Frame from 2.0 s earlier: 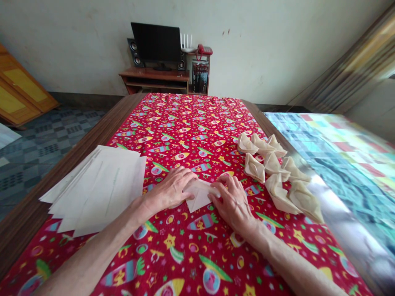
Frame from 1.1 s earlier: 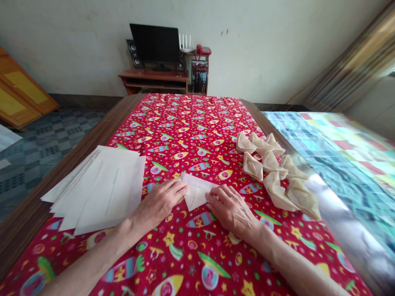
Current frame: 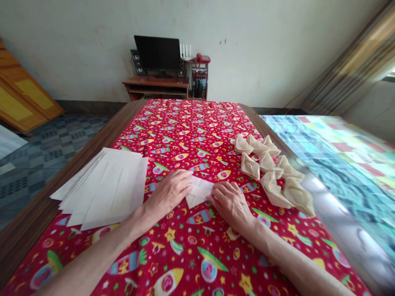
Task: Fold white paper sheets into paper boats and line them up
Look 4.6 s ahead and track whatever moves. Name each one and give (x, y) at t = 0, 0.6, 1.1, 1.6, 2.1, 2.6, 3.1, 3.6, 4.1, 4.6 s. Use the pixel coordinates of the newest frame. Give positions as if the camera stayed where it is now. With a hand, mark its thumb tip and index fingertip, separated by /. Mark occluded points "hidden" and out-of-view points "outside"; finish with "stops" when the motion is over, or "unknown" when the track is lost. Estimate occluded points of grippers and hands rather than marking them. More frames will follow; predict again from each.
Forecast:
folded white paper: (199, 191) (199, 191) (198, 182) (197, 188) (197, 188) (199, 187) (197, 185) (197, 188) (196, 187) (196, 184)
left hand: (190, 187)/(193, 184) (189, 188)/(192, 183) (184, 180)/(191, 182) (184, 196)/(186, 199) (184, 187)/(178, 192) (195, 200)/(203, 187) (199, 210)/(206, 191) (179, 209)/(188, 193) (190, 195)/(196, 183) (190, 190)/(196, 182)
right hand: (208, 197)/(212, 200) (210, 193)/(210, 177) (213, 186)/(210, 187) (213, 199)/(210, 201) (212, 190)/(219, 197) (212, 189)/(219, 196) (208, 208)/(196, 196) (215, 211)/(205, 198) (200, 196)/(198, 192) (202, 193)/(199, 192)

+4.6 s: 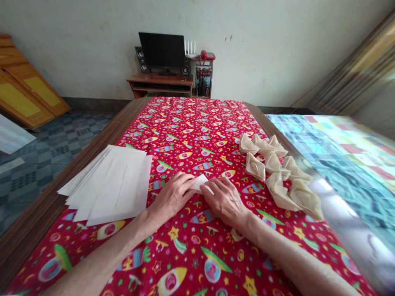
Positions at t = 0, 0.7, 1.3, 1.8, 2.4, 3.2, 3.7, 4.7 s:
folded white paper: (200, 183) (198, 184) (200, 189) (200, 193) stops
left hand: (194, 189)/(200, 181) (193, 183)/(198, 175) (189, 183)/(202, 175) (191, 190)/(205, 178) (196, 199)/(196, 200) (196, 206)/(202, 197) (193, 196)/(200, 194) (191, 197)/(199, 188)
right hand: (206, 192)/(203, 191) (206, 187)/(206, 188) (212, 189)/(206, 182) (211, 192)/(205, 186) (211, 193)/(205, 187) (215, 196)/(204, 184) (210, 197)/(207, 198) (211, 198)/(207, 198)

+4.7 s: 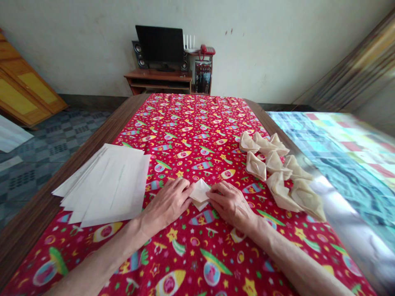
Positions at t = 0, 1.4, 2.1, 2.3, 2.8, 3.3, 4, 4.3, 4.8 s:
left hand: (190, 197)/(199, 188) (196, 199)/(206, 191) (190, 201)/(205, 192) (181, 201)/(199, 191) (187, 189)/(190, 185) (201, 184)/(197, 190) (197, 198)/(204, 193) (198, 195)/(200, 197) (200, 196)/(200, 197)
right hand: (210, 199)/(206, 198) (211, 191)/(217, 195) (210, 200)/(204, 190) (215, 209)/(207, 193) (214, 206)/(208, 195) (199, 197)/(195, 177) (210, 187)/(210, 185) (215, 196)/(205, 197) (219, 205)/(201, 205)

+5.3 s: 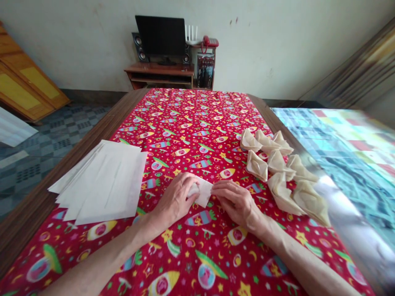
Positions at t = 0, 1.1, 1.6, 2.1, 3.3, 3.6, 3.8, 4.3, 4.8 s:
folded white paper: (202, 192) (198, 186) (196, 185) (197, 183) (197, 185) (195, 185) (194, 183) stops
left hand: (196, 192)/(199, 187) (190, 195)/(192, 198) (188, 187)/(185, 192) (189, 197)/(200, 188) (170, 204)/(187, 194) (186, 194)/(196, 178) (191, 190)/(197, 179) (193, 187)/(198, 178) (191, 184)/(194, 162)
right hand: (221, 198)/(210, 196) (208, 192)/(207, 194) (203, 183)/(208, 186) (203, 182)/(209, 184) (220, 202)/(207, 193) (204, 189)/(200, 182) (201, 189)/(202, 184) (205, 186)/(202, 185) (198, 185)/(198, 186)

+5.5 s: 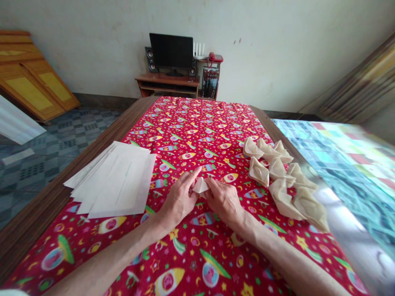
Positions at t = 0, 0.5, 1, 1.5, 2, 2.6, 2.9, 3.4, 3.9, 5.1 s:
folded white paper: (200, 187) (199, 190) (202, 194) (201, 195) (202, 197) (202, 197) (202, 197) (201, 198) (201, 198) (203, 191)
left hand: (197, 185)/(202, 167) (194, 185)/(203, 174) (196, 196)/(206, 188) (194, 199)/(197, 201) (195, 195)/(195, 200) (201, 197)/(199, 199) (200, 202)/(201, 204) (195, 196)/(191, 200) (194, 197)/(190, 199) (198, 193)/(198, 197)
right hand: (208, 188)/(206, 190) (206, 190)/(202, 187) (210, 195)/(205, 190) (209, 199)/(205, 198) (208, 195)/(209, 197) (207, 198)/(209, 200) (208, 199)/(208, 202) (207, 195)/(210, 198) (205, 196)/(211, 196) (207, 195)/(202, 186)

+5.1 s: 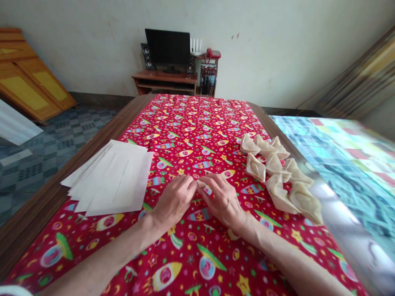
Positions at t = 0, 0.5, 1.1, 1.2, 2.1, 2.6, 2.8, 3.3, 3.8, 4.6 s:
left hand: (194, 190)/(195, 193) (195, 185)/(196, 188) (196, 188)/(194, 191) (196, 186)/(194, 190) (196, 186)/(191, 188) (194, 184)/(192, 184) (195, 177)/(196, 180) (203, 182)/(202, 183) (204, 181)/(203, 184) (203, 182)/(205, 185)
right hand: (203, 191)/(198, 182) (210, 188)/(205, 187) (208, 190)/(206, 192) (208, 189)/(207, 191) (208, 186)/(211, 190) (209, 188)/(211, 191) (209, 188)/(210, 193) (206, 184)/(205, 185) (207, 184)/(204, 187) (207, 185)/(206, 188)

